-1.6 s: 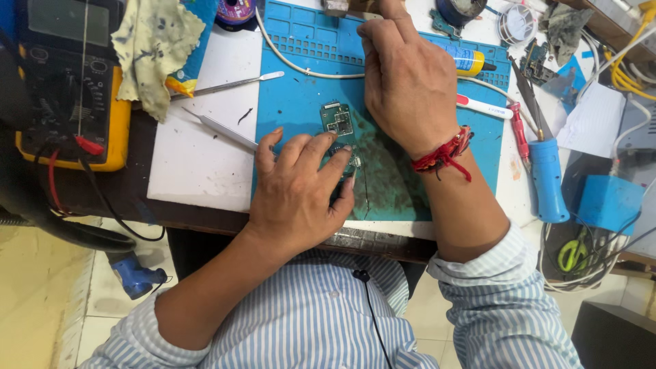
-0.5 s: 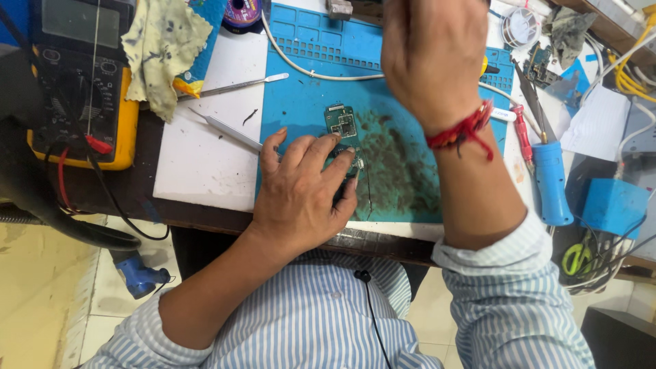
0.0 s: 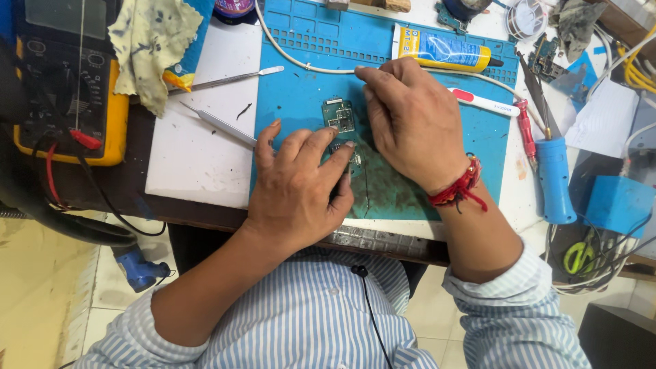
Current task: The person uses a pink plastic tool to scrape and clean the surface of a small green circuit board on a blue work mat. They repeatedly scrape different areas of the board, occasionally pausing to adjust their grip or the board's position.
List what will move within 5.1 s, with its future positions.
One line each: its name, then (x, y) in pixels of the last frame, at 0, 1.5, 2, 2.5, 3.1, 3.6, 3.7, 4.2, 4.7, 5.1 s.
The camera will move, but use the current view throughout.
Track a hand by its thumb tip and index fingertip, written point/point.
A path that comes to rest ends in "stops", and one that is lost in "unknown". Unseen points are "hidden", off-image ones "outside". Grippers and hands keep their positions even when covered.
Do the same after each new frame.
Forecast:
pink plastic scraper with blade: hidden (381, 118) (382, 115) (381, 113) (359, 150) hidden hidden hidden hidden hidden
left hand: (346, 179)/(348, 148) (353, 176)/(339, 154) (347, 174)/(339, 142) (349, 175)/(338, 141) (324, 160)/(316, 155) (355, 185)/(332, 188) (357, 185)/(340, 183) stops
right hand: (369, 91)/(359, 72) (358, 125)/(361, 112) (365, 120)/(364, 107) (358, 114)/(357, 101) (334, 162)/(336, 144) (363, 87)/(371, 80) (363, 68)/(373, 63) (385, 13)/(386, 9) (380, 33)/(386, 33) (367, 22)/(371, 20)

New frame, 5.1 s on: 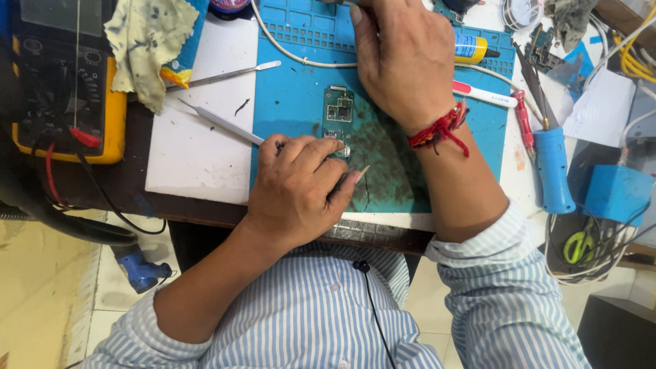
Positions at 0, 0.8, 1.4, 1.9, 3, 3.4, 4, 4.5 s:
pink plastic scraper with blade: hidden hidden (397, 140) hidden (413, 149) (413, 149) (414, 149) hidden
left hand: (355, 177)/(339, 171) (355, 176)/(340, 167) (351, 178)/(334, 127) (349, 173)/(336, 133) (345, 176)/(335, 132) (345, 177)/(334, 133) (344, 176)/(335, 131) (341, 180)/(335, 130)
right hand: (361, 13)/(365, 11) (377, 4)/(381, 5) (373, 144)/(372, 134) (374, 158)/(369, 148) (373, 155)/(371, 148) (375, 156)/(371, 148) (375, 155)/(373, 146) (373, 160)/(367, 150)

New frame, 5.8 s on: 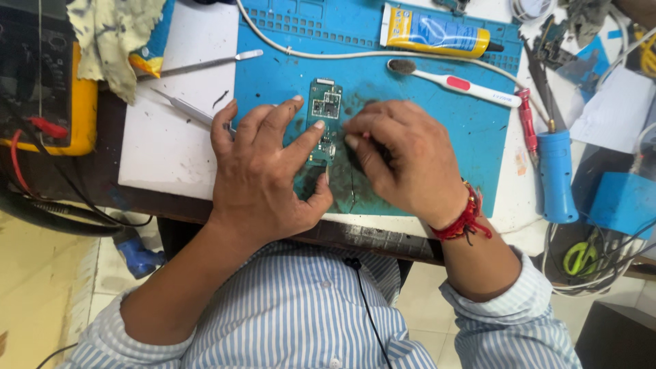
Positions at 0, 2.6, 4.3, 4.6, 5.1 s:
pink plastic scraper with blade: (381, 137) hidden hidden (377, 85) hidden
right hand: (360, 145)/(354, 134) outside outside (348, 80)/(344, 67) (361, 159)/(352, 149)

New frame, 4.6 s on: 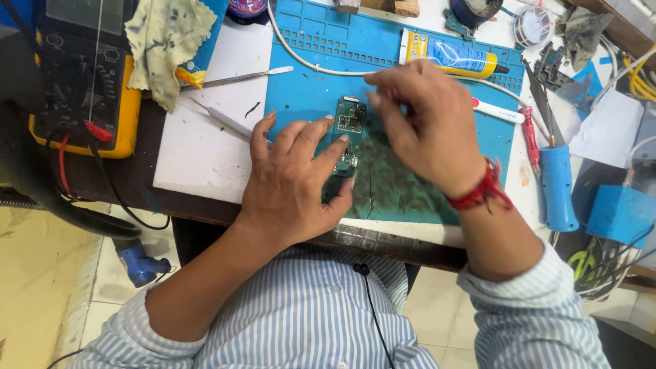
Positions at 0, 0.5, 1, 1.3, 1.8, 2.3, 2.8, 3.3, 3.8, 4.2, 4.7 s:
pink plastic scraper with blade: (402, 99) hidden hidden hidden hidden hidden hidden (390, 168) hidden hidden hidden
right hand: (375, 94)/(372, 82) (381, 167)/(374, 158) (377, 169)/(368, 159) (375, 167)/(367, 161) (374, 172)/(367, 164) (374, 175)/(364, 166) (372, 178)/(363, 169) (374, 179)/(367, 170) (377, 159)/(372, 152) stops

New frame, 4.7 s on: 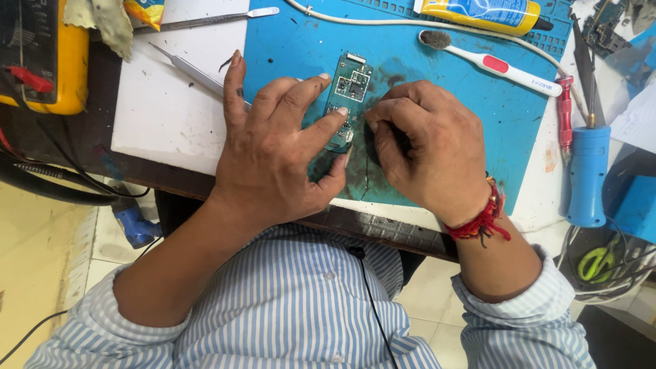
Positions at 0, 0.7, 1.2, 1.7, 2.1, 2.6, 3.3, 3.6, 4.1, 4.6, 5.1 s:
left hand: (342, 158)/(339, 118) (343, 158)/(339, 118) (342, 158)/(339, 118) (342, 158)/(339, 118) (343, 158)/(339, 118) (343, 160)/(339, 118) (344, 159)/(334, 111) (342, 159)/(330, 111) (344, 156)/(333, 110) (346, 157)/(331, 101) (337, 159)/(326, 102)
right hand: (379, 126)/(375, 117) (378, 125)/(375, 118) (379, 122)/(373, 116) (376, 121)/(373, 115) (377, 123)/(374, 117) (377, 121)/(374, 115) (408, 102)/(404, 93) (402, 88)/(405, 77) outside (416, 103)/(428, 81) (431, 100)/(433, 77)

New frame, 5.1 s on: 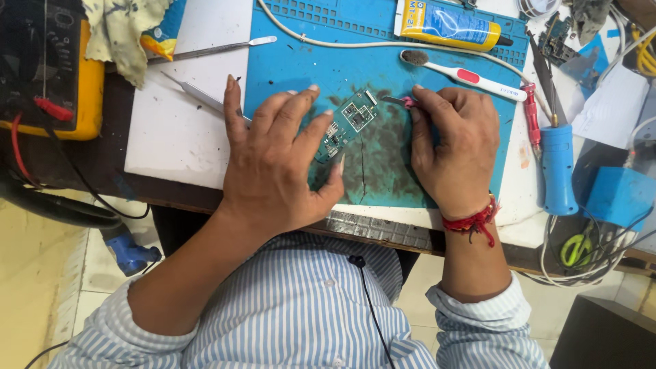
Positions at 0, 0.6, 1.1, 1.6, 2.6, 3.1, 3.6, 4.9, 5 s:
pink plastic scraper with blade: (417, 105) (433, 98) hidden hidden hidden hidden hidden (387, 13) (396, 11)
left hand: (336, 168)/(323, 117) (320, 174)/(330, 120) (330, 168)/(326, 125) (332, 166)/(326, 127) (329, 167)/(325, 124) (329, 168)/(324, 127) (329, 165)/(326, 125) (335, 167)/(332, 123) (335, 168)/(334, 124)
right hand: (417, 111)/(417, 91) (434, 107)/(431, 90) (374, 146)/(366, 134) (366, 153)/(359, 143) (365, 149)/(362, 144) outside outside (375, 14)/(368, 9) (383, 11)/(379, 5)

